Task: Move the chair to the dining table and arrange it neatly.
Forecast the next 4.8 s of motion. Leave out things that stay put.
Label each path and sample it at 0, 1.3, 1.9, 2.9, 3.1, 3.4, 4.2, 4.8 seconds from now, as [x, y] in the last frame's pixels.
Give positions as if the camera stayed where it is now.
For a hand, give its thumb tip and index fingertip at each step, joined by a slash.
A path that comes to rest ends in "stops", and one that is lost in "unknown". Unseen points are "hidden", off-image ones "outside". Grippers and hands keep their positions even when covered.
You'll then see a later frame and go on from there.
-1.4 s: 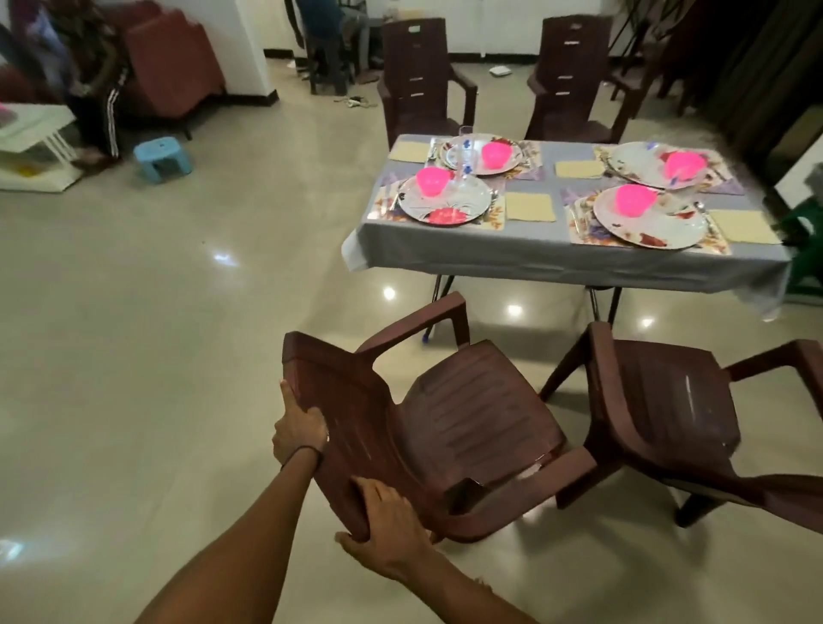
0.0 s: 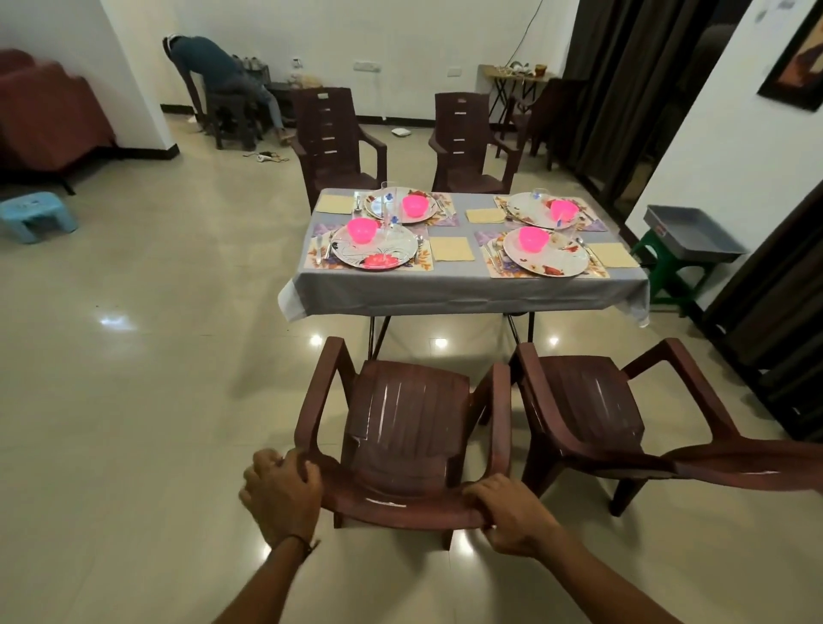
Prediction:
maroon plastic armchair: [405, 444] [403, 439] [425, 417] [425, 417] [425, 417] [425, 417] hidden hidden
left hand: [309, 473]/[304, 468] [372, 473]/[354, 482] [323, 439]/[306, 457] [123, 365]/[134, 362] [118, 318]/[129, 311] [126, 269]/[130, 253] [187, 174]/[192, 167] [237, 137]/[240, 132]
right hand: [481, 523]/[462, 493] [455, 471]/[474, 481] [383, 439]/[395, 454] [196, 357]/[197, 362] [189, 316]/[189, 318] [180, 269]/[189, 257] [218, 188]/[229, 181] [263, 142]/[274, 138]

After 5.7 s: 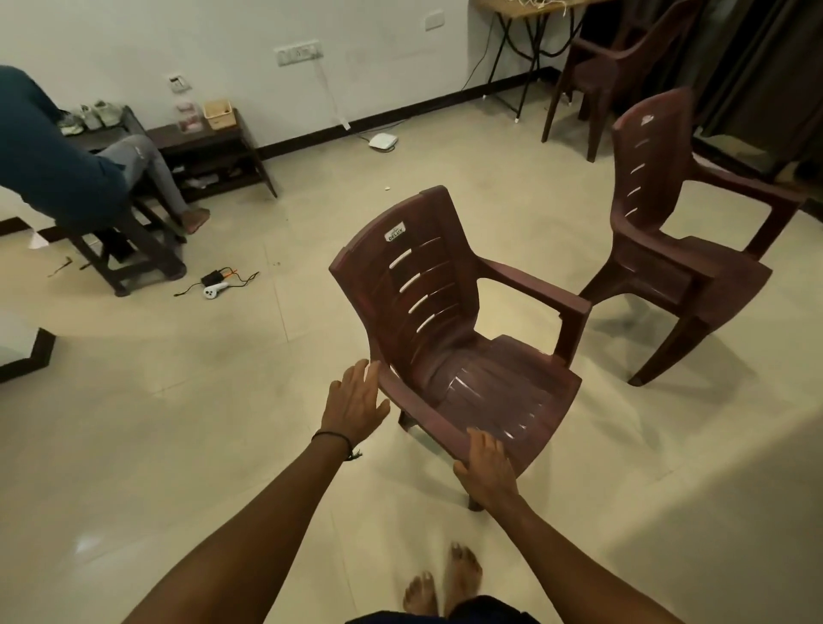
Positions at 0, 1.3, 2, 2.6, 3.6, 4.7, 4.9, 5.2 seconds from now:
maroon plastic armchair: [457, 347] [462, 351] [580, 405] [664, 423] [706, 434] [750, 500] stops
left hand: [386, 403]/[373, 370] [371, 289]/[358, 265] [533, 313]/[529, 304] [652, 329]/[649, 317] [712, 333]/[715, 302] [740, 276]/[727, 281] [729, 250]/[723, 254] [726, 210]/[721, 212]
right hand: [457, 463]/[472, 431] [469, 461]/[480, 442] [602, 555]/[611, 534] [721, 598]/[733, 572] [788, 619]/[807, 597] [755, 292]/[758, 298] [750, 279]/[756, 277] [762, 260]/[757, 258]

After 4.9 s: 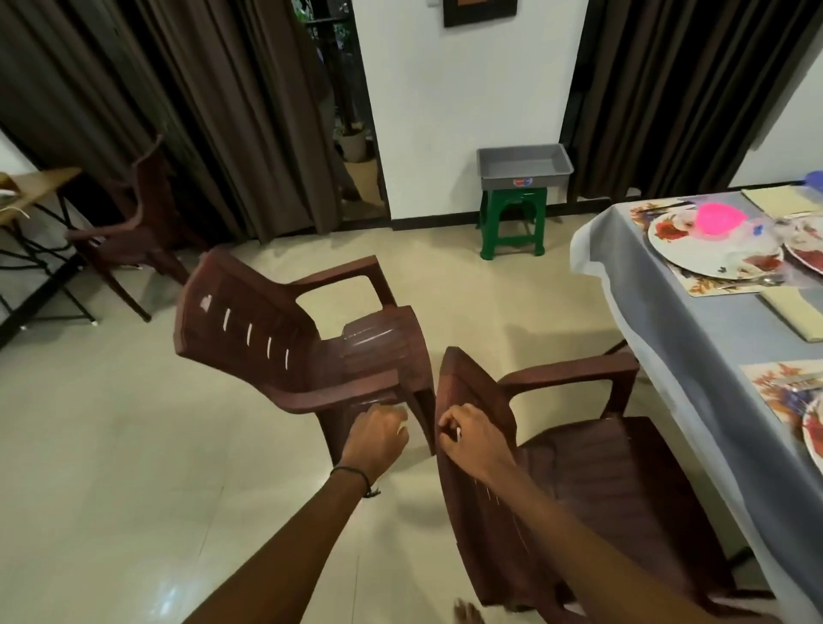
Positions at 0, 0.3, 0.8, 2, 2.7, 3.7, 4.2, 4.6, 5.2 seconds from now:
maroon plastic armchair: [315, 354] [315, 354] [303, 335] [321, 346] [410, 306] [448, 294] [453, 294] [453, 291] [479, 304]
left hand: [399, 424]/[399, 427] [354, 369]/[353, 372] [328, 324]/[325, 313] [245, 307]/[224, 285] [359, 261]/[343, 238] [417, 193]/[414, 182] [429, 202]/[426, 195] [432, 203]/[431, 203] [441, 230]/[443, 231]
right hand: [440, 437]/[440, 427] [424, 396]/[418, 393] [377, 365]/[375, 353] [384, 376]/[380, 367] [472, 336]/[474, 326] [480, 317]/[494, 319] [445, 295]/[453, 310] [415, 270]/[415, 278] [450, 314]/[456, 326]

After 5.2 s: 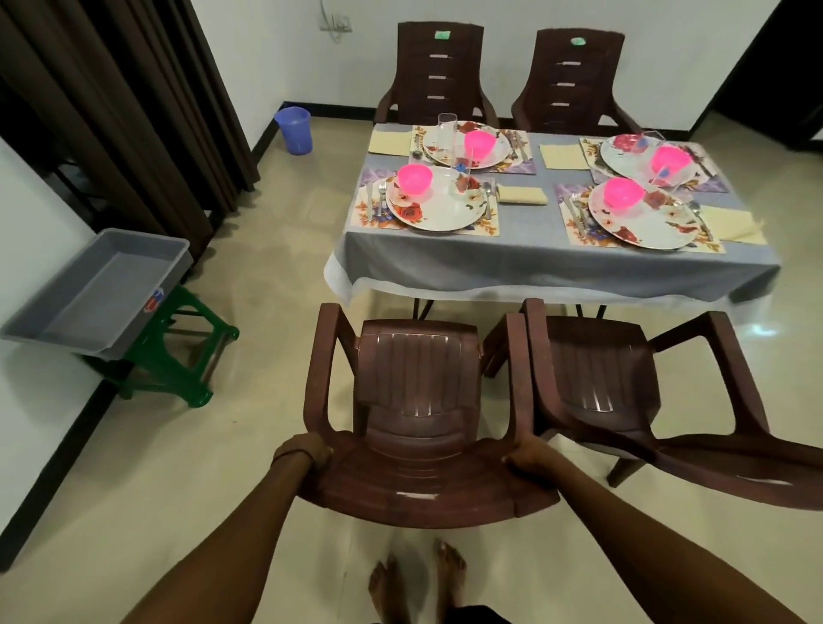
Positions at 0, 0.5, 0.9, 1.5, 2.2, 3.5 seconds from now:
maroon plastic armchair: [418, 425] [424, 424] [425, 423] [420, 422] [403, 420] [413, 396]
left hand: [330, 447]/[312, 445] [336, 448]/[319, 443] [339, 444]/[329, 441] [343, 447]/[335, 441] [344, 447]/[331, 431] [334, 402]/[323, 395]
right hand: [504, 466]/[509, 462] [510, 452]/[511, 446] [510, 457]/[510, 454] [498, 460]/[501, 459] [494, 456]/[516, 457] [481, 428]/[501, 434]

